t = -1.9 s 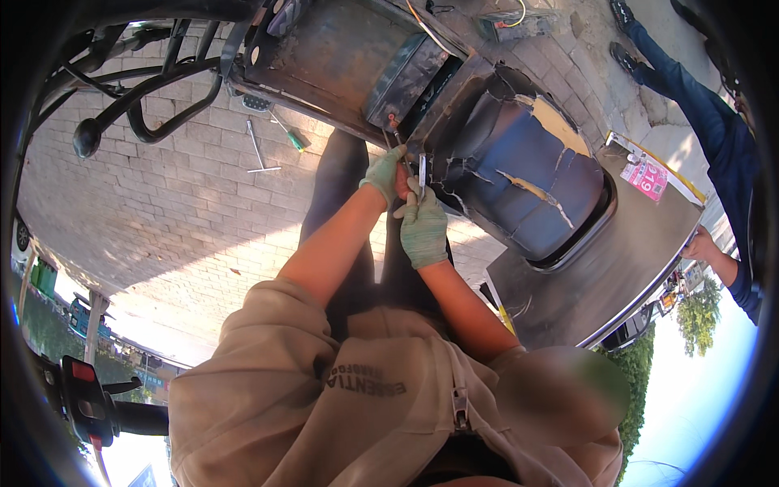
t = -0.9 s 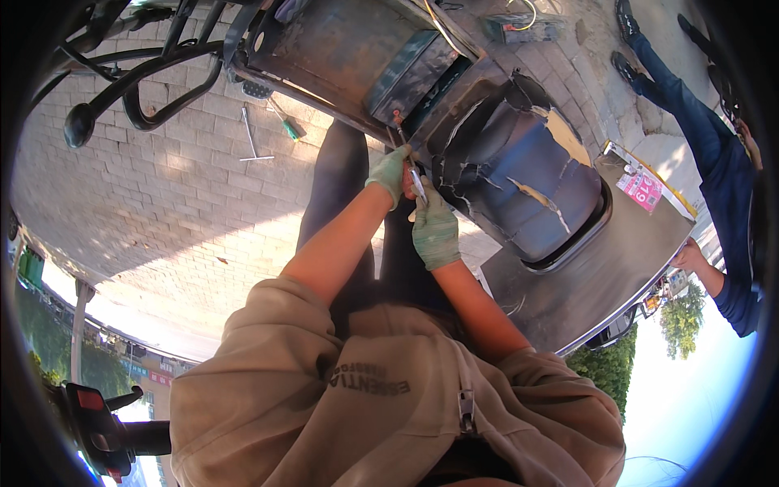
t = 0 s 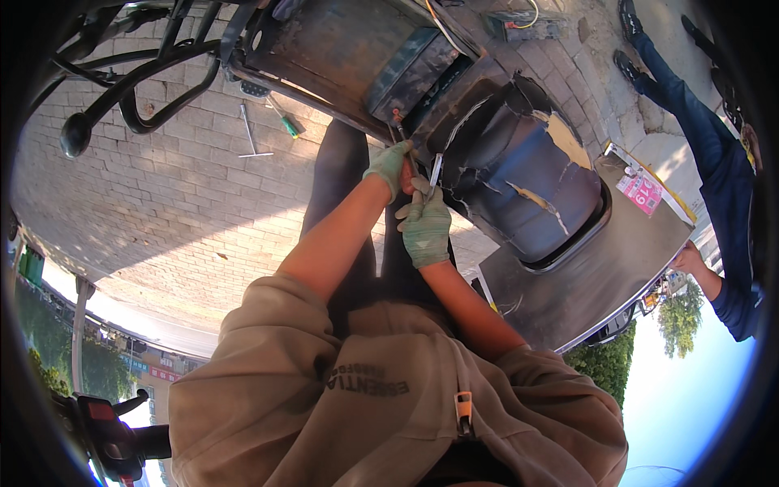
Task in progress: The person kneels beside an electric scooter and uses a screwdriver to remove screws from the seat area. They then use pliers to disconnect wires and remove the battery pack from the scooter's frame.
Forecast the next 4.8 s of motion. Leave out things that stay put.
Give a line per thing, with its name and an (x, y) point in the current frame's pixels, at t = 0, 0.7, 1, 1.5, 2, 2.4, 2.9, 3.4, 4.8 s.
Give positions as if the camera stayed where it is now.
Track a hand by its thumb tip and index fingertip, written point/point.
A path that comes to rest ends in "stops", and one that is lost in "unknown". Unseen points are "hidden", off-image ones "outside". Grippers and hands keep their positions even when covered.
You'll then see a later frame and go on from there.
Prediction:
red-handled screwdriver: (403, 164) (407, 157) (411, 153) (407, 149) (409, 157) hidden hidden hidden (320, 148)
long metal T-handle socket wrench: (420, 161) (419, 157) (426, 154) (429, 156) (433, 163) (429, 161) (427, 158) (419, 160) (517, 77)
left hand: (409, 140)/(413, 151) (411, 134)/(412, 144) (416, 131)/(416, 137) (413, 128)/(419, 133) (413, 134)/(420, 139) (412, 126)/(417, 132) (408, 121)/(417, 124) (413, 146)/(411, 139) (315, 127)/(333, 140)
right hand: (416, 189)/(416, 181) (419, 183)/(433, 160) (434, 213)/(427, 199) (420, 175)/(424, 161) (414, 173)/(425, 156) (417, 170)/(422, 156) (405, 173)/(417, 151) (402, 179)/(407, 160) (541, 123)/(539, 106)

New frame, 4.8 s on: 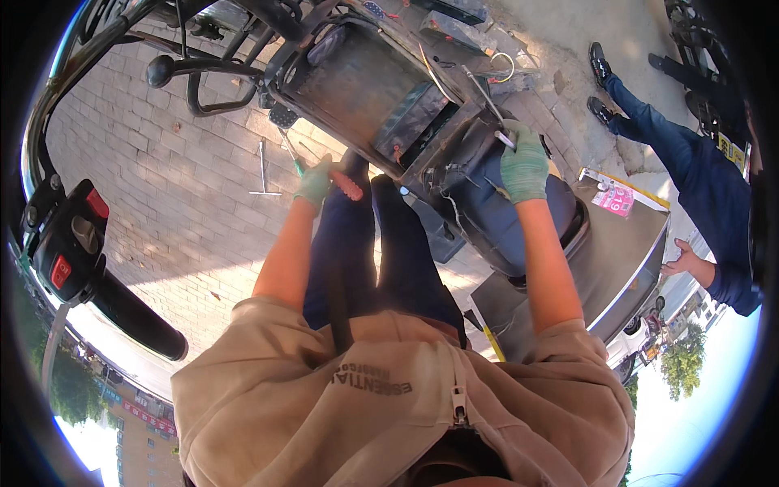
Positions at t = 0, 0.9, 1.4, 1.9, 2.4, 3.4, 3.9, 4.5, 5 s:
red-handled screwdriver: (331, 173) (371, 178) (378, 169) (352, 160) (352, 166) (388, 179) (387, 134) (372, 147) (376, 151)
long metal T-handle socket wrench: (487, 101) (504, 100) (503, 100) (503, 100) (503, 102) (500, 99) (412, 128) (385, 146) (388, 154)
left hand: (329, 153)/(342, 167) (377, 150)/(379, 173) (385, 156)/(396, 163) (359, 151)/(369, 151) (358, 147)/(367, 146) (401, 165)/(405, 161) (397, 102)/(409, 118) (387, 120)/(387, 131) (387, 127)/(390, 137)
right hand: (509, 135)/(506, 122) (498, 136)/(499, 125) (494, 140)/(495, 131) (493, 140)/(495, 131) (494, 138)/(495, 128) (499, 136)/(498, 129) (409, 148)/(415, 127) (384, 165)/(388, 158) (485, 98)/(483, 96)

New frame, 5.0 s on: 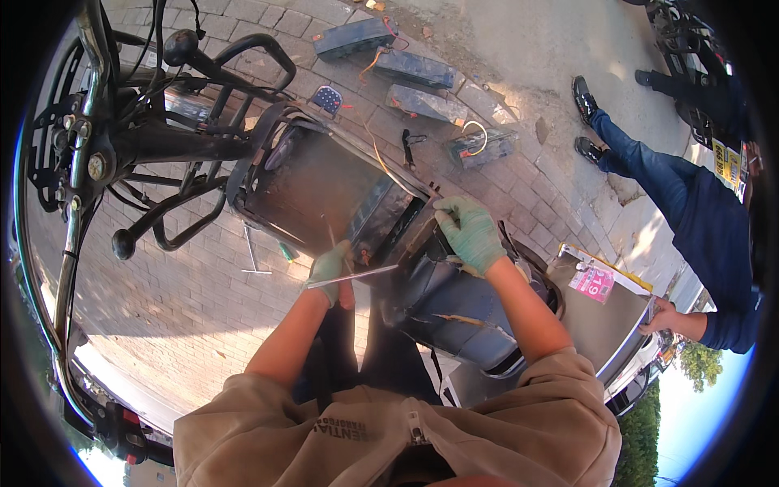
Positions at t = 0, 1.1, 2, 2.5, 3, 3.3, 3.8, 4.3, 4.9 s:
red-handled screwdriver: (340, 268) (348, 273) (346, 245) (345, 243) (357, 235) (359, 235) (321, 223) (444, 176) (391, 174)
long metal T-handle socket wrench: (351, 270) (337, 238) (351, 240) (344, 226) (359, 222) (363, 226) (341, 215) (346, 205) (346, 205)
dusty teal battery with white-yellow looped wire: (482, 147) (482, 147) (485, 148) (481, 149) (457, 150) stops
left hand: (348, 242)/(352, 252) (366, 260)/(360, 267) (360, 250)/(349, 253) (357, 248)/(348, 251) (370, 234)/(367, 241) (374, 239)/(367, 248) (329, 236)/(320, 235) (453, 165)/(458, 172) (387, 170)/(399, 178)
right hand: (440, 214)/(439, 208) (452, 162)/(453, 166) (467, 152)/(476, 165) (466, 145)/(470, 163) (473, 134)/(476, 152) (450, 139)/(471, 163) (469, 136)/(480, 154) (470, 134)/(488, 151) (473, 137)/(486, 144)

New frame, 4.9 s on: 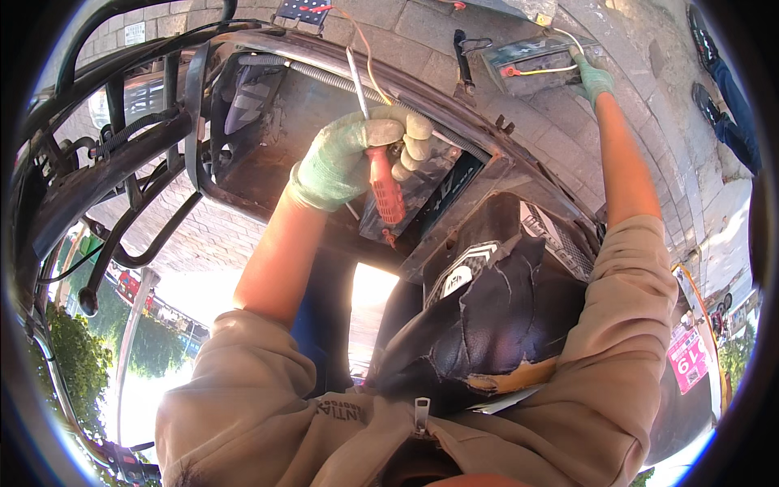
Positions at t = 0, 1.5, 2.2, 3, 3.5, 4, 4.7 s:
red-handled screwdriver: (375, 146) (297, 90) stops
dusty teal battery with white-yellow looped wire: (542, 66) (542, 66) (541, 64) (555, 79) (562, 78) (555, 79) (597, 86)
left hand: (389, 120)/(423, 129) (487, 76)/(497, 97) (502, 46)/(500, 79) (528, 27)/(510, 55) (531, 33)/(517, 62) (526, 33)/(505, 61) (552, 26)/(555, 50)
right hand: (566, 48)/(584, 62) (587, 52)/(592, 64) (577, 32)/(583, 47) (598, 93)/(586, 96) (606, 79)/(598, 90) (602, 82)/(588, 86) (647, 98)/(645, 112)

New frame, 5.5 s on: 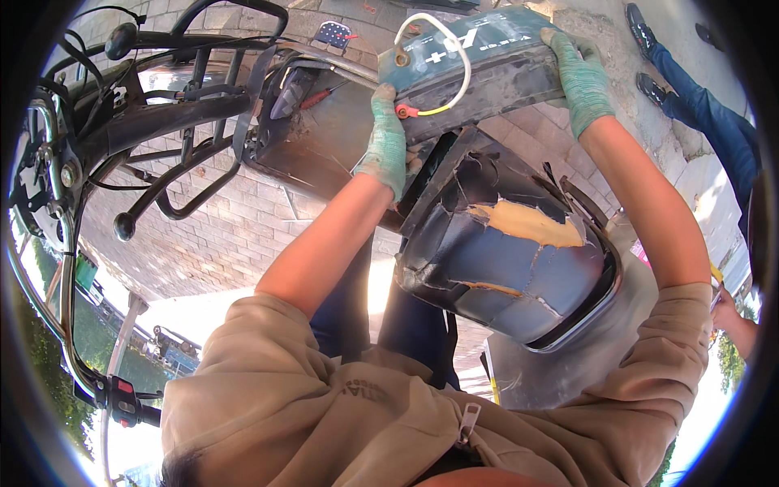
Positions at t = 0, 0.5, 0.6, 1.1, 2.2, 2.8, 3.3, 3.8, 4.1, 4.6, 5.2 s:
long metal T-handle socket wrench: (382, 134) (382, 134) (382, 134) (382, 134) (382, 134) (369, 140) (333, 257) (427, 441) (452, 372) (440, 368) (295, 448)
dusty teal battery with white-yellow looped wire: (472, 71) (309, 200) (307, 212) (302, 233) (312, 227) (310, 231) (308, 226) (308, 218) (307, 217) (311, 218) (314, 220)
left hand: (383, 81)/(419, 116) (270, 245)/(309, 254) (270, 252)/(306, 261) (278, 260)/(309, 269) (279, 261)/(312, 273) (283, 261)/(309, 272) (282, 256)/(308, 269) (283, 252)/(312, 261) (284, 250)/(313, 256) (285, 250)/(314, 260) (282, 253)/(316, 265)
right hand: (538, 34)/(557, 45) (324, 144)/(350, 132) (319, 162)/(346, 150) (296, 188)/(321, 170) (359, 158)/(358, 155) (352, 165)/(354, 154) (353, 225)/(362, 167) (465, 406)/(468, 401) (508, 344)/(499, 326) (507, 313)/(517, 304) (455, 285)/(469, 275)

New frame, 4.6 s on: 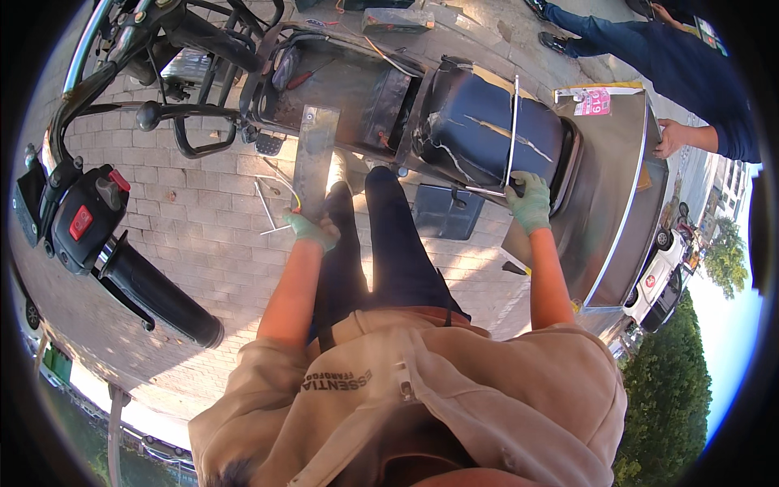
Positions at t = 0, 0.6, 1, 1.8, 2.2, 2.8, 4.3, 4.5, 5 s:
long metal T-handle socket wrench: (491, 191) (453, 72) (453, 72) (453, 72) (453, 72) hidden (503, 101) (505, 94) (538, 131)
dusty teal battery with white-yellow looped wire: (314, 161) (319, 160) (317, 164) (367, 92) (356, 97) (358, 102) (365, 98) stops
left hand: (287, 208)/(319, 210) (285, 210)/(322, 213) (287, 211)/(321, 213) (325, 138)/(354, 147) (322, 138)/(356, 148) (335, 140)/(359, 151) (337, 87)/(345, 89) (335, 80)/(346, 79) (376, 145)/(384, 140)
right hand: (511, 189)/(515, 175) (468, 125)/(474, 113) (301, 115)/(321, 114) (375, 50)/(379, 52) (360, 53)/(364, 58) (366, 62)/(380, 61) (515, 129)/(522, 114) (512, 129)/(519, 115) (506, 137)/(516, 128)

